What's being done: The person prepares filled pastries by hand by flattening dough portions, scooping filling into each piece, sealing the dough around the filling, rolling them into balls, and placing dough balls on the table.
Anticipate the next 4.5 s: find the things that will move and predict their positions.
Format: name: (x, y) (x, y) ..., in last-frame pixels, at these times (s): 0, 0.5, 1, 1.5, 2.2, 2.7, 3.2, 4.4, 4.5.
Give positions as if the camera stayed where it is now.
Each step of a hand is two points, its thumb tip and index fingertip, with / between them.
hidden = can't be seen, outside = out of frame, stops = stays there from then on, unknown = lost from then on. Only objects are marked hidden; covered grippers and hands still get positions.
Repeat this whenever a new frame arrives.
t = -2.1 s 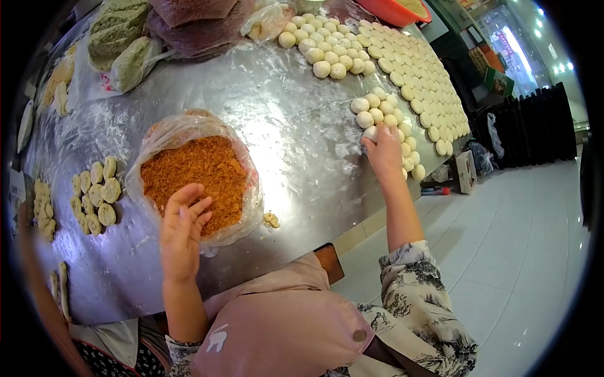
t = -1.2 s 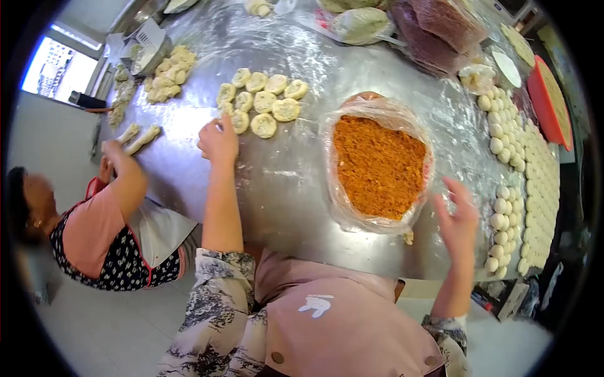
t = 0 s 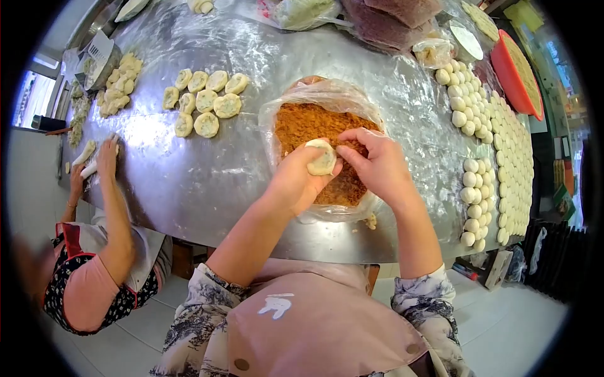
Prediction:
pale pastry dough piece: (320, 157) (324, 153) (308, 141) (336, 164) hidden hidden hidden (344, 196) (340, 194)
left hand: (318, 143)/(329, 138) (323, 136)/(336, 131) (315, 137)/(314, 128) (328, 149)/(339, 139) (331, 152)/(340, 139) (338, 156)/(352, 147) (364, 222)/(350, 148) (348, 186)/(349, 186) (333, 158)/(343, 162)
right hand: (342, 151)/(344, 140) (336, 153)/(334, 138) (347, 147)/(352, 127) (313, 184)/(334, 136) (330, 150)/(328, 140) (355, 144)/(326, 135) (338, 148)/(347, 116) (420, 186)/(420, 182) (411, 207)/(413, 202)

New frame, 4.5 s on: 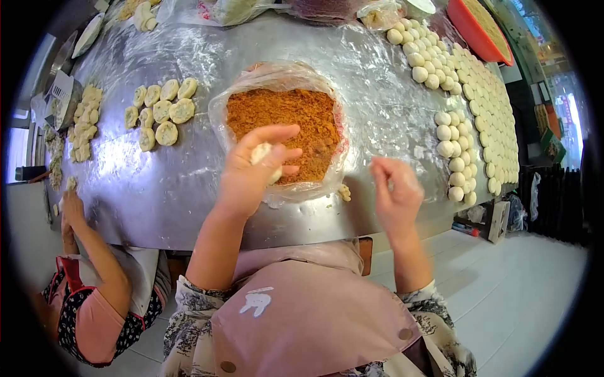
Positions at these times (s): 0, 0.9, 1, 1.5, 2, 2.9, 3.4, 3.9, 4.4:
pale pastry dough piece: (265, 161) (259, 171) (267, 174) (317, 167) (451, 170) (448, 165) stops
pale pastry dough piece: (146, 139) (146, 139) (146, 139) (146, 139) (146, 139) (146, 139) (148, 139) (231, 141) (279, 137)
left hand: (276, 134)/(289, 135) (212, 139)/(269, 129) (235, 138)/(278, 159) (294, 147)/(314, 126) (288, 141)/(295, 123) (144, 150)/(135, 150) (152, 135)/(142, 146) (227, 131)/(243, 119) (272, 123)/(285, 118)
right hand: (378, 169)/(378, 163) (275, 160)/(268, 150) (276, 164)/(267, 154) (310, 167)/(302, 161) (446, 172)/(460, 164) (454, 166)/(459, 159) (294, 141)/(301, 112) (285, 164)/(284, 148) (293, 122)/(297, 112)

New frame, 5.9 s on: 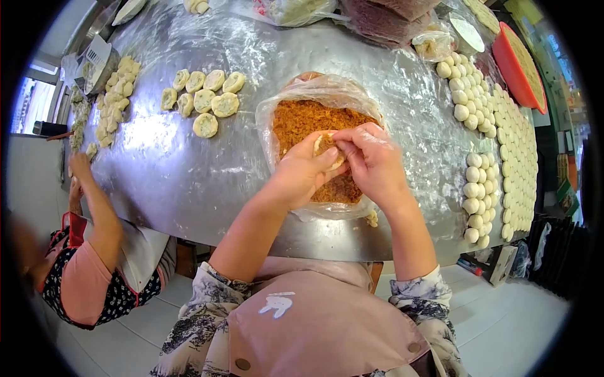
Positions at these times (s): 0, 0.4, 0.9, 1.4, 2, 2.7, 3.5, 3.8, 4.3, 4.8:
pale pastry dough piece: (328, 151) (325, 150) (336, 171) (351, 153) (333, 176) (326, 172) (318, 167) (314, 169) (425, 209) (471, 227)
left hand: (333, 144)/(340, 134) (323, 139)/(337, 132) (342, 151)/(353, 136) (337, 147)/(350, 137) (281, 172)/(314, 116) (299, 126)/(324, 154) (267, 138)/(328, 125) (267, 136)/(325, 126) (310, 156)/(335, 161) (329, 155)/(345, 142)
right hand: (348, 143)/(344, 134) (329, 167)/(348, 120) (343, 156)/(337, 143) (372, 135)/(352, 126) (345, 140)/(330, 155) (383, 148)/(340, 108) (336, 156)/(316, 166) (338, 154)/(319, 163) (332, 170)/(315, 172) (466, 229)/(479, 223)

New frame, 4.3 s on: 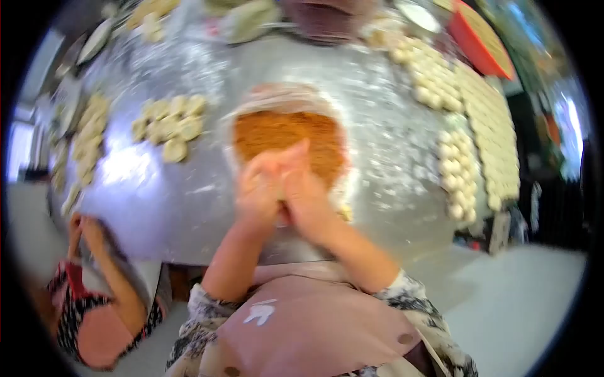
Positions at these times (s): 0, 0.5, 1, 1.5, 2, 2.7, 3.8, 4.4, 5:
pale pastry dough piece: (392, 193) (450, 203) (451, 198) stops
pale pastry dough piece: (174, 151) (174, 151) (174, 151) (174, 151) (175, 149) (185, 161) (273, 169) (286, 158) (283, 160)
left hand: (262, 162)/(291, 163) (282, 158)/(299, 144) (280, 167)/(296, 154) (199, 164)/(213, 148) (172, 144)/(169, 150) (176, 150)/(186, 139) (267, 155)/(279, 153) (284, 144)/(294, 136) (277, 144)/(289, 137)
right hand: (286, 172)/(275, 178) (445, 206)/(458, 198) (446, 200)/(458, 194) (442, 201)/(459, 192) (336, 195)/(355, 179) (342, 164)/(345, 172) (302, 154)/(306, 138) (295, 159)/(291, 142) (300, 158)/(297, 140)

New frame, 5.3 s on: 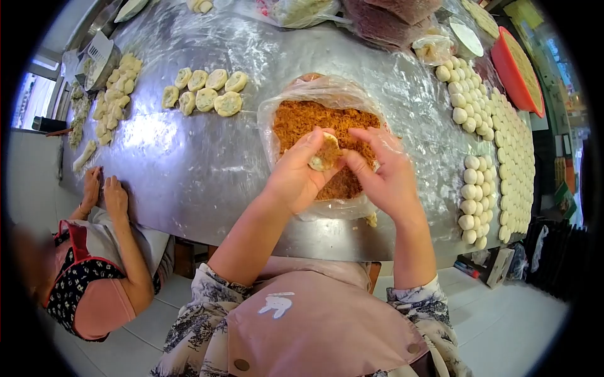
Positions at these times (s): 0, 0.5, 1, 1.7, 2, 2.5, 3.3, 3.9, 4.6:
pale pastry dough piece: (324, 152) (331, 161) (331, 158) (330, 154) (328, 158) hidden hidden hidden (319, 165)
left hand: (313, 132)/(330, 128) (336, 151)/(347, 138) (334, 158)/(349, 145) (326, 147)/(336, 138) (312, 141)/(334, 141) (332, 155)/(342, 141) (285, 144)/(312, 108) (325, 134)/(345, 135) (298, 130)/(331, 149)
right hand: (348, 160)/(358, 131) (318, 178)/(335, 142) (334, 151)/(337, 145) (405, 144)/(408, 142) (397, 142)/(400, 131) (326, 154)/(328, 140) (351, 140)/(346, 142) (365, 138)/(349, 95) (330, 162)/(318, 149)

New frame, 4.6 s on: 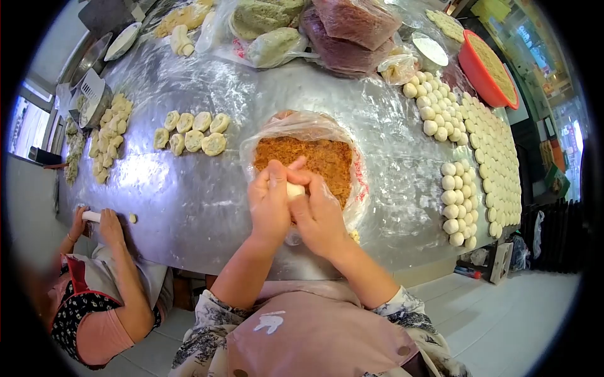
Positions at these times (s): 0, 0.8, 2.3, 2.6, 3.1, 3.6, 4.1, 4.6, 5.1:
pale pastry dough piece: (293, 192) (299, 195) (454, 243) (455, 240) (451, 240) (448, 240) stops
pale pastry dough piece: (161, 138) (161, 138) (161, 138) (161, 138) (161, 138) (161, 138) (154, 144) (242, 184) (272, 188)
left hand: (273, 164)/(304, 177) (290, 174)/(314, 181) (314, 182)/(323, 174) (305, 182)/(318, 175) (290, 176)/(304, 169) (172, 147)/(157, 149) (160, 134)/(152, 140) (229, 171)/(247, 164) (270, 179)/(279, 167)
right hand: (301, 188)/(293, 178) (309, 189)/(296, 182) (445, 245)/(459, 239) (447, 241)/(461, 236) (443, 241)/(456, 236) (419, 216)/(432, 198) (307, 195)/(313, 161) (302, 198)/(300, 170) (311, 194)/(313, 187)

